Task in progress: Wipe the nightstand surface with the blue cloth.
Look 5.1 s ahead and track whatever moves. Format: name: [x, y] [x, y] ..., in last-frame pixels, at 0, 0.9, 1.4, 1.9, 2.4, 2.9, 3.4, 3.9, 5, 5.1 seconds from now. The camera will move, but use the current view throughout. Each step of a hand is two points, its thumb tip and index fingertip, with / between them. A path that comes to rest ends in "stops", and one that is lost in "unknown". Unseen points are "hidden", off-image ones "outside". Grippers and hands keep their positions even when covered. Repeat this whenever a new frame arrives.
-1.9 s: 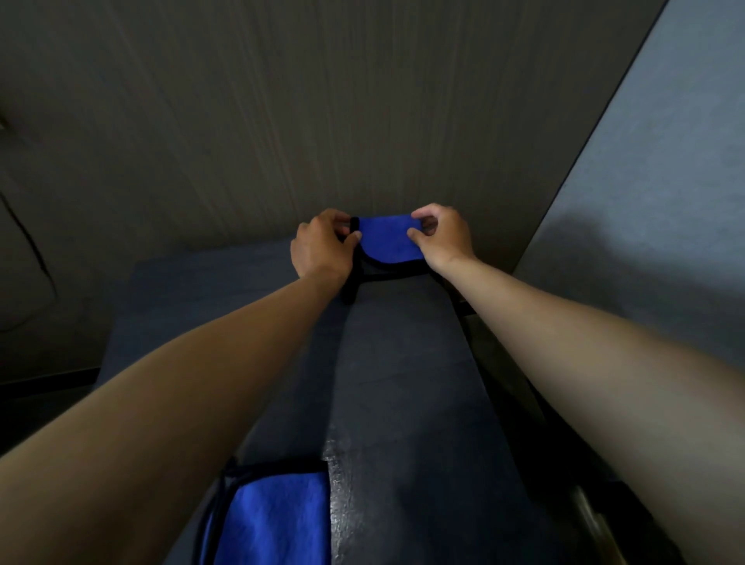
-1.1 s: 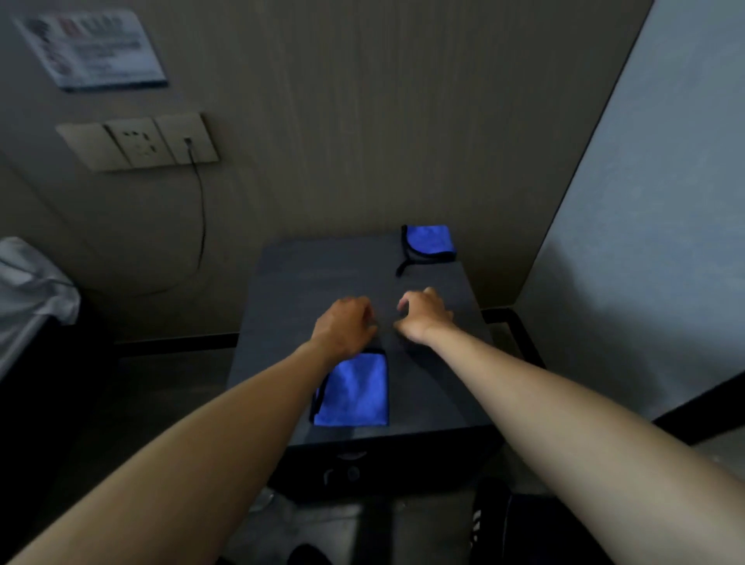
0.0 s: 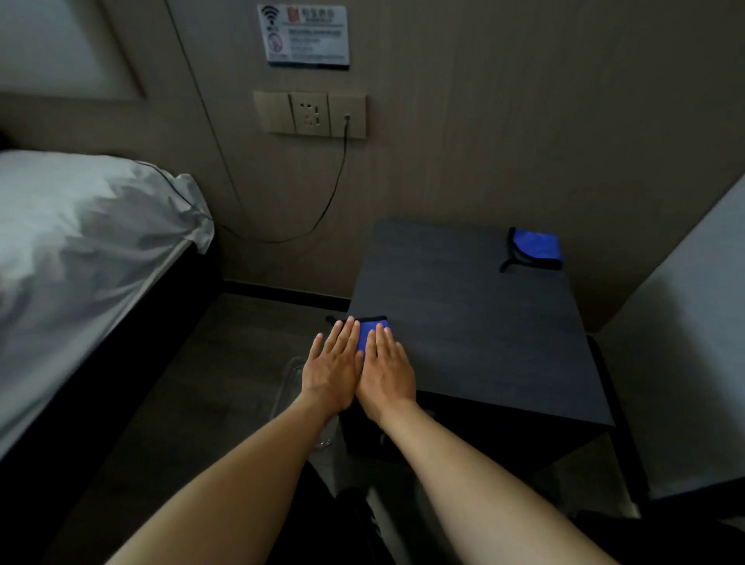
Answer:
blue and dark gray two-sided cloth: [362, 347] [463, 350] [587, 378] [527, 323] [408, 305] [377, 289] [457, 288] [542, 302] [478, 283] [458, 280]
left hand: [359, 352]/[355, 320] [464, 352]/[460, 319] [595, 381]/[587, 344] [523, 337]/[527, 297] [405, 322]/[405, 283] [377, 305]/[372, 270] [462, 294]/[455, 264] [546, 310]/[542, 277] [477, 294]/[477, 259] [457, 291]/[456, 256]
right hand: [364, 355]/[378, 326] [469, 353]/[477, 325] [597, 389]/[607, 352] [533, 329]/[541, 299] [416, 304]/[420, 283] [385, 288]/[387, 269] [467, 287]/[471, 267] [554, 312]/[560, 281] [485, 285]/[492, 261] [465, 282]/[470, 258]

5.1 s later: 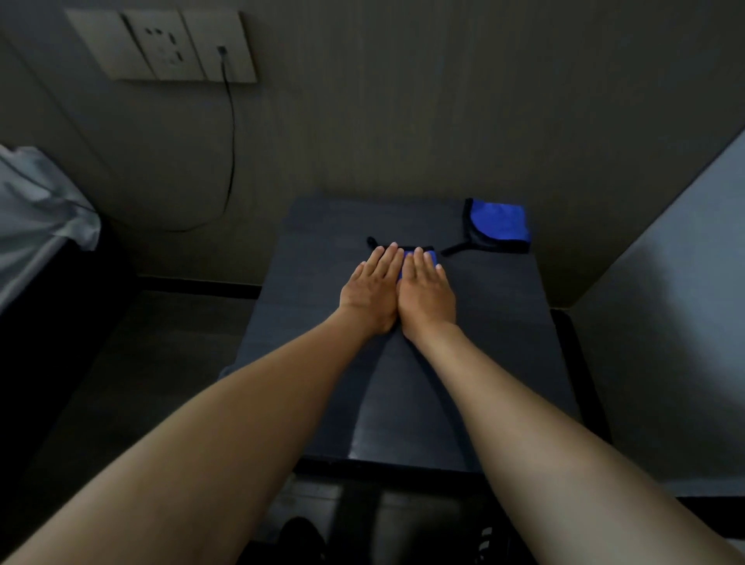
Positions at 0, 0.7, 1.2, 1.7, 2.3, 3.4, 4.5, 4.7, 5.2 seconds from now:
blue and dark gray two-sided cloth: [403, 274] [306, 241] [389, 222] [438, 225] [318, 218] [255, 392] [535, 421] [536, 396] [513, 306]
left hand: [399, 294]/[396, 246] [304, 258]/[297, 217] [386, 233]/[382, 195] [434, 226]/[429, 199] [316, 223]/[313, 195] [256, 401]/[251, 355] [532, 429]/[525, 375] [534, 404]/[526, 353] [513, 309]/[503, 275]
right hand: [409, 281]/[415, 247] [312, 244]/[314, 215] [395, 226]/[401, 200] [445, 238]/[449, 203] [319, 216]/[329, 195] [256, 399]/[275, 353] [535, 437]/[554, 391] [541, 408]/[556, 364] [520, 311]/[527, 279]

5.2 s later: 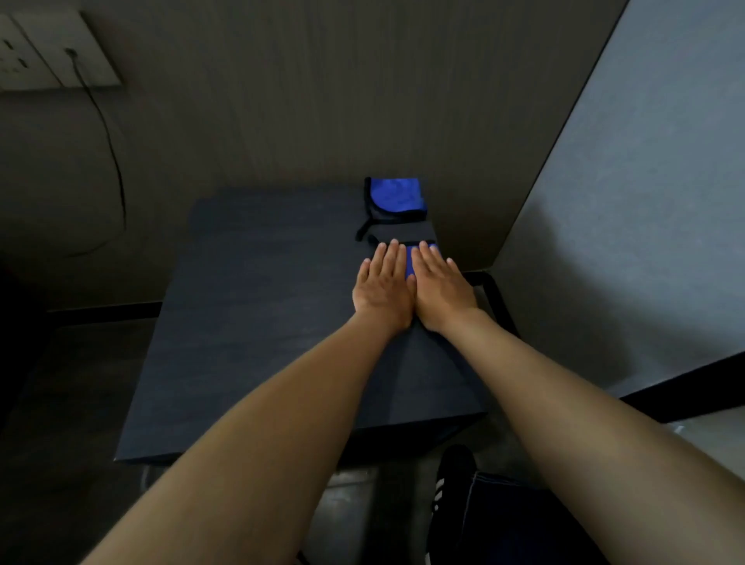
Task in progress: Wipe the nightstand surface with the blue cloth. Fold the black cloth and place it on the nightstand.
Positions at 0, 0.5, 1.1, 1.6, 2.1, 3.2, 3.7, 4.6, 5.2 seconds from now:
blue and dark gray two-sided cloth: [410, 270] [391, 244] [312, 327] [307, 420] [291, 463] [253, 459] [285, 431] [302, 413] [292, 488]
left hand: [409, 273]/[397, 243] [389, 248]/[382, 220] [308, 333]/[298, 295] [306, 447]/[302, 386] [253, 455]/[252, 444] [180, 414]/[181, 378] [194, 382]/[204, 400] [214, 357]/[215, 362] [226, 359]/[197, 388]
right hand: [415, 273]/[419, 243] [393, 250]/[399, 221] [315, 332]/[324, 296] [302, 447]/[320, 378] [317, 481]/[312, 436] [332, 503]/[335, 478] [380, 371]/[381, 367] [397, 382]/[401, 371] [272, 485]/[284, 449]

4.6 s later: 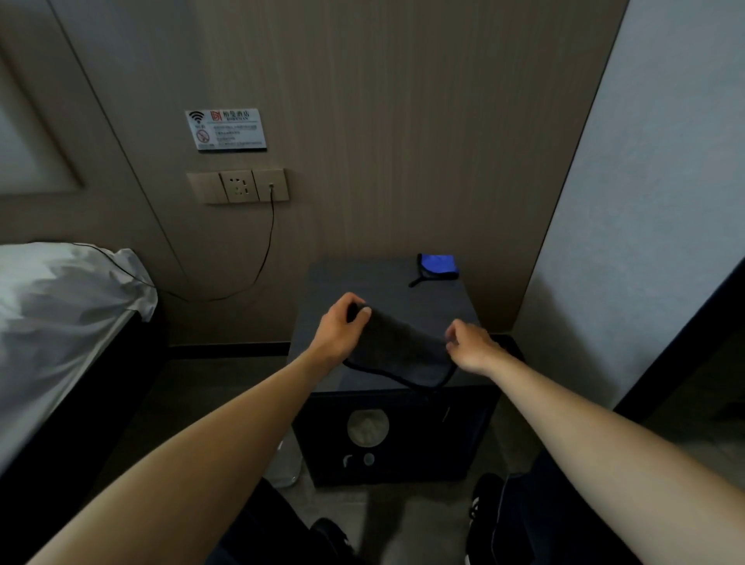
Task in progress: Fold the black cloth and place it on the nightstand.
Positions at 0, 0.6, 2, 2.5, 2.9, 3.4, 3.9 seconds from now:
blue and dark gray two-sided cloth: [399, 351] [400, 373] [404, 361] [404, 353] [408, 345] [433, 319] [444, 299]
left hand: [368, 310]/[366, 314] [375, 309]/[359, 324] [385, 351]/[378, 340] [379, 334]/[376, 338] [383, 319]/[377, 322] [409, 313]/[398, 307] [427, 292]/[420, 292]
right hand: [447, 343]/[449, 341] [396, 360]/[396, 357] [421, 343]/[427, 321] [420, 330]/[425, 332] [420, 332]/[427, 319] [449, 300]/[452, 294] [458, 287]/[461, 284]

